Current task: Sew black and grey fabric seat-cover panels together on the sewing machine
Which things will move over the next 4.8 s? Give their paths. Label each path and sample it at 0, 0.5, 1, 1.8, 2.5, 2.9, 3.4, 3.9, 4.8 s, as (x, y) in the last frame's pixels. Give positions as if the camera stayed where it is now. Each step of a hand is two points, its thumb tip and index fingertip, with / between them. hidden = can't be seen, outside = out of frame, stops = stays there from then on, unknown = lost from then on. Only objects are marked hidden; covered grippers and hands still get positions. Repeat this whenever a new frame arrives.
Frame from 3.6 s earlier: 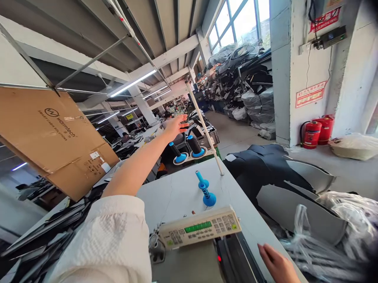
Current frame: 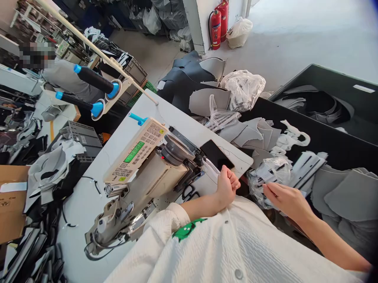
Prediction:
left hand: (225, 165)/(229, 178) (221, 161)/(226, 158) (256, 213)/(262, 219) (247, 207)/(255, 207) (216, 164)/(222, 163) (225, 175)/(228, 177) (234, 172)/(239, 174) (213, 192)/(217, 189) (208, 196)/(210, 192)
right hand: (265, 186)/(275, 196) (340, 227)/(355, 246) (276, 175)/(269, 175) (217, 157)/(225, 163) (315, 176)/(321, 190) (252, 137)/(249, 132) (216, 147)/(212, 139) (226, 119)/(222, 121) (225, 133)/(218, 127)

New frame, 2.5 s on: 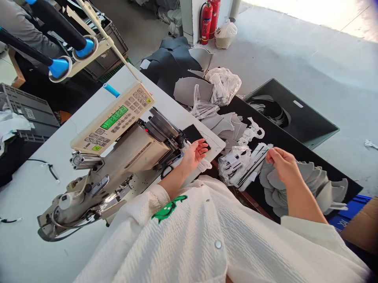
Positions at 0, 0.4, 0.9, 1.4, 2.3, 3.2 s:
left hand: (198, 142)/(203, 141) (204, 152)/(207, 153) (211, 150)/(216, 151) (192, 167)/(196, 164) (187, 171)/(189, 168) (182, 184)/(184, 182)
right hand: (268, 149)/(270, 160) (230, 118)/(228, 114) (200, 125)/(196, 119) (210, 102)/(207, 104) (207, 117)/(202, 111) (180, 177)/(174, 176)

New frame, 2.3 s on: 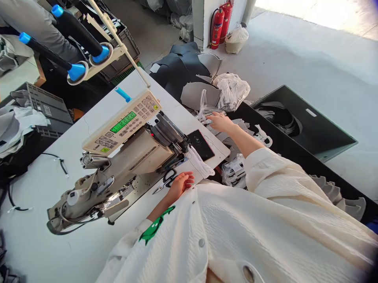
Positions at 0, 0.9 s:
left hand: (189, 176)/(192, 173) (184, 190)/(186, 187)
right hand: (213, 123)/(207, 117) (182, 182)/(176, 180)

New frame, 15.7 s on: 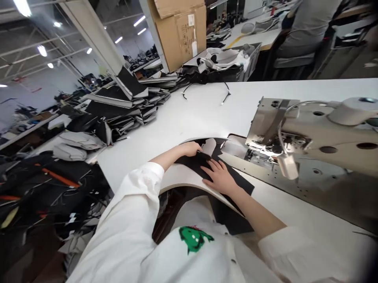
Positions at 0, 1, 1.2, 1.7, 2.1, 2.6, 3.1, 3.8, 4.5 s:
black fabric seat-cover panel: (217, 168) (226, 173) (225, 175) (230, 172) (233, 174) (235, 174) (237, 173) (234, 173) (238, 170)
small light grey fabric strip: (209, 146) (227, 156) (224, 155) (232, 155) (240, 156) (241, 158) (243, 157) (240, 157) (241, 154)
left hand: (194, 151)/(202, 154) (212, 162)/(227, 158) (212, 160)/(225, 155) (224, 157)/(237, 158) (229, 156)/(243, 159) (230, 158)/(244, 161) (232, 157)/(246, 159) (229, 159)/(240, 161) (234, 156)/(246, 158)
right hand: (203, 178)/(202, 167) (240, 181)/(231, 171) (247, 181)/(237, 174) (238, 180)/(229, 173) (249, 185)/(236, 178) (250, 187)/(238, 176) (255, 185)/(242, 176) (244, 187)/(235, 178) (250, 186)/(240, 174)

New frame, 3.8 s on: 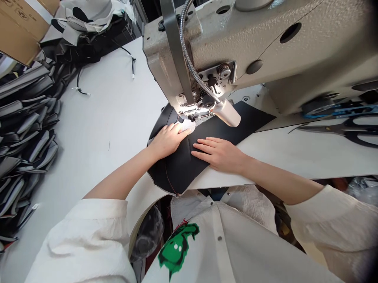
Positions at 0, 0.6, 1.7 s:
black fabric seat-cover panel: (190, 149) (192, 142) (196, 138)
left hand: (177, 137)/(189, 131) (180, 130)/(192, 124) (187, 129)/(194, 128)
right hand: (207, 157)/(194, 154) (211, 151)/(196, 146) (164, 147)/(155, 146)

